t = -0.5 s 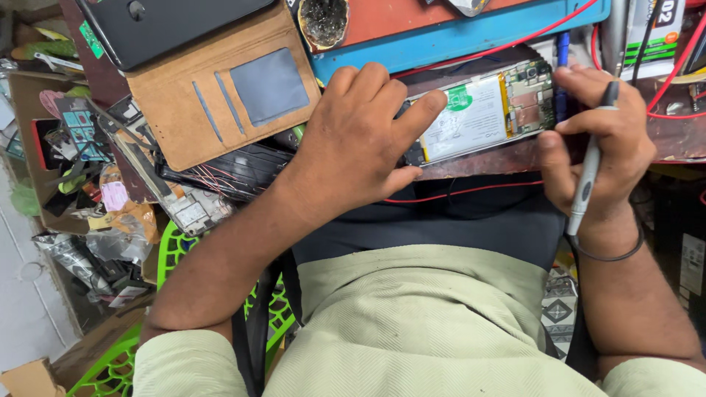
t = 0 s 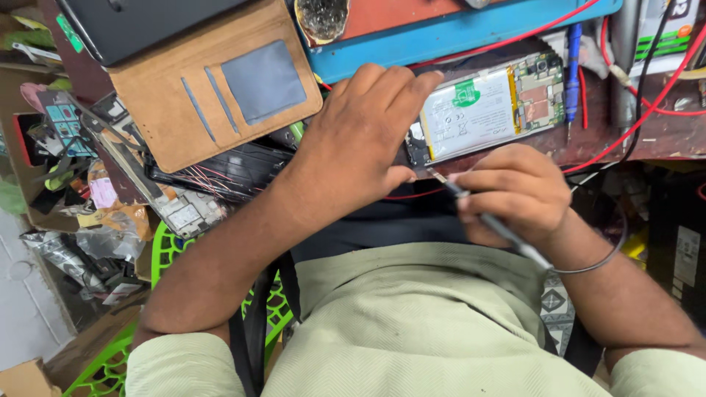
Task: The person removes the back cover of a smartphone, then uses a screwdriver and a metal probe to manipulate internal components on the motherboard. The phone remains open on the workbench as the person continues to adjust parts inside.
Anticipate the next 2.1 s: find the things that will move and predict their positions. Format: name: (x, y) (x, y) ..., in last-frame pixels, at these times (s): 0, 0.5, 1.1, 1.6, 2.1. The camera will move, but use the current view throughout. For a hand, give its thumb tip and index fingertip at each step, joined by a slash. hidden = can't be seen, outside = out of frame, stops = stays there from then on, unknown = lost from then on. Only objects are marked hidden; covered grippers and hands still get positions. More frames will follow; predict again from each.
gray corded soldering iron: (496, 225) (513, 214) (510, 210) (456, 210) (453, 211)
left hand: (411, 176)/(434, 77) (404, 181)/(426, 89) stops
right hand: (469, 190)/(476, 191) (464, 183)/(476, 174) (451, 181)/(466, 171) (423, 182)/(434, 176) (421, 181)/(431, 174)

